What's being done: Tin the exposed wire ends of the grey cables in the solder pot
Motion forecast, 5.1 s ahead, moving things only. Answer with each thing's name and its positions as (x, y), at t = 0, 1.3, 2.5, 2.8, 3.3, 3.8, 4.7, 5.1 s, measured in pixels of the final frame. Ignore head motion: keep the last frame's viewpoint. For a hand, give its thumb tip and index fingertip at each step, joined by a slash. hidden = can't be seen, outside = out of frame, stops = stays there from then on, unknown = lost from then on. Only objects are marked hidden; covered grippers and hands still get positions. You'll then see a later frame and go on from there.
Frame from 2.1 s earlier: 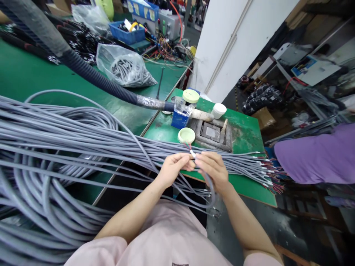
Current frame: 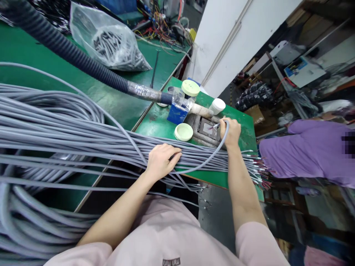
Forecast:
grey cable with stripped end: (215, 153) (210, 212) (208, 214) (208, 214) (211, 203) (207, 195) (205, 193) (205, 192)
left hand: (180, 154)/(181, 152) (210, 182)/(209, 181) (207, 184)/(206, 184) (206, 183)/(203, 187) (207, 183)/(205, 192) (203, 183)/(204, 180) (201, 175)/(198, 177) (197, 176)/(193, 177)
right hand: (221, 120)/(219, 122) (206, 198)/(205, 198) (203, 200)/(203, 198) (203, 201)/(203, 198) (201, 196)/(200, 199) (206, 194)/(200, 201) (203, 193)/(199, 201) (204, 192)/(199, 200)

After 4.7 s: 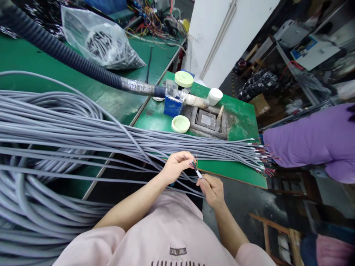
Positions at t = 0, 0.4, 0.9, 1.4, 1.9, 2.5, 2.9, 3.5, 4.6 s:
grey cable with stripped end: (201, 179) (201, 178) (199, 178) (199, 178) (200, 178) (207, 170) (206, 152) (210, 157) (215, 154)
left hand: (195, 161)/(193, 164) (191, 162)/(189, 164) (190, 159)/(189, 167) (192, 164)/(194, 165) (190, 160)/(191, 163) (194, 160)/(193, 162) (188, 148)/(188, 152) (188, 152)/(190, 152) (188, 152)/(190, 152)
right hand: (200, 179)/(197, 188) (200, 179)/(197, 186) (198, 179)/(196, 187) (199, 178)/(197, 187) (197, 179)/(195, 184) (199, 166)/(192, 160) (197, 150)/(195, 153) (187, 121)/(188, 124) (212, 118)/(217, 120)

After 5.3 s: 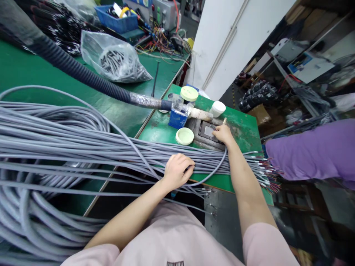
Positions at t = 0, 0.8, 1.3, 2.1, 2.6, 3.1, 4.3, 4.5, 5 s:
grey cable with stripped end: (217, 168) (232, 216) hidden hidden hidden hidden hidden hidden hidden
grey cable with stripped end: hidden hidden hidden hidden (220, 180) (228, 175) (221, 197) (216, 193) (214, 193)
left hand: (193, 166)/(195, 165) (197, 171)/(199, 171) (209, 185)/(208, 181) (200, 184)/(201, 175) (201, 181)/(200, 177) (207, 178)/(210, 177) (218, 186)/(211, 183) (211, 180)/(205, 177) (207, 175)/(204, 174)
right hand: (214, 133)/(218, 135) (267, 212)/(269, 215) unknown

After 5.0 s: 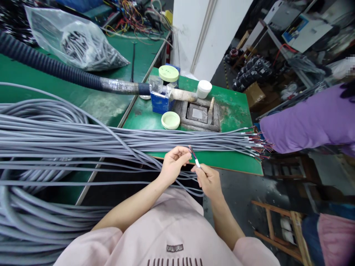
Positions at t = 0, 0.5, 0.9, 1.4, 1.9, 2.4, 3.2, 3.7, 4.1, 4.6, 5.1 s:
grey cable with stripped end: (200, 169) (199, 169) (198, 168) (196, 167) (202, 184) (204, 186) (204, 159) (202, 150) (204, 147) (211, 146) (210, 147)
left hand: (191, 153)/(190, 153) (191, 154)/(191, 153) (191, 158)/(190, 157) (189, 152)/(190, 153) (192, 159)/(195, 157) (198, 163)/(200, 162) (178, 148)/(178, 148) stops
right hand: (196, 168)/(190, 170) (195, 169)/(188, 172) (195, 167)/(189, 170) (192, 167)/(188, 171) (196, 162)/(191, 170) (199, 159)/(193, 162) (184, 125)/(189, 134) (174, 115)/(177, 120) (179, 111)/(182, 118) (204, 110)/(205, 114) (203, 111)/(204, 113)

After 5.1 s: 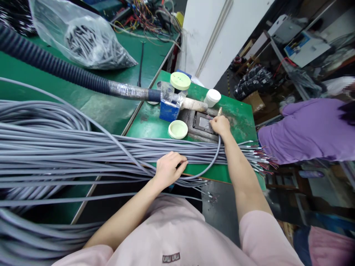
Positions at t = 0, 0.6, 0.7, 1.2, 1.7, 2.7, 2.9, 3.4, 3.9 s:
grey cable with stripped end: (215, 158) (216, 157) (216, 157) (219, 173) (210, 192) (205, 194) (204, 195) (201, 191) (202, 192)
left hand: (186, 161)/(186, 163) (186, 161)/(186, 163) (186, 162)/(186, 163) (191, 162)/(190, 163) (202, 166)/(199, 163) (207, 180)/(208, 182) (206, 182)/(203, 189) (201, 178)/(202, 179) (202, 176)/(202, 177)
right hand: (211, 121)/(211, 123) (211, 121)/(211, 124) (211, 121)/(211, 124) (213, 140)/(215, 150) (204, 164)/(203, 171) (208, 172)/(207, 171) (206, 169)/(204, 174) (209, 168)/(206, 172) (210, 171)/(206, 171)

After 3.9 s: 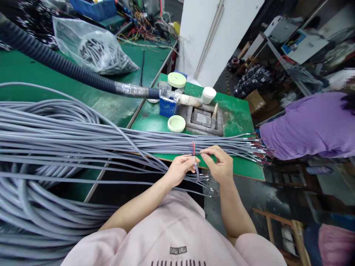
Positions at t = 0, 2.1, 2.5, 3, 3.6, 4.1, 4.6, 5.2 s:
grey cable with stripped end: (197, 173) hidden (207, 137) (206, 135) (205, 135) (213, 173) (208, 189) (199, 180)
left hand: (196, 158)/(198, 162) (196, 169)/(200, 162) (196, 169)/(200, 162) (196, 169)/(200, 162) (196, 169)/(201, 162) (197, 159)/(202, 156) (200, 163)/(202, 165) (199, 166)/(194, 173)

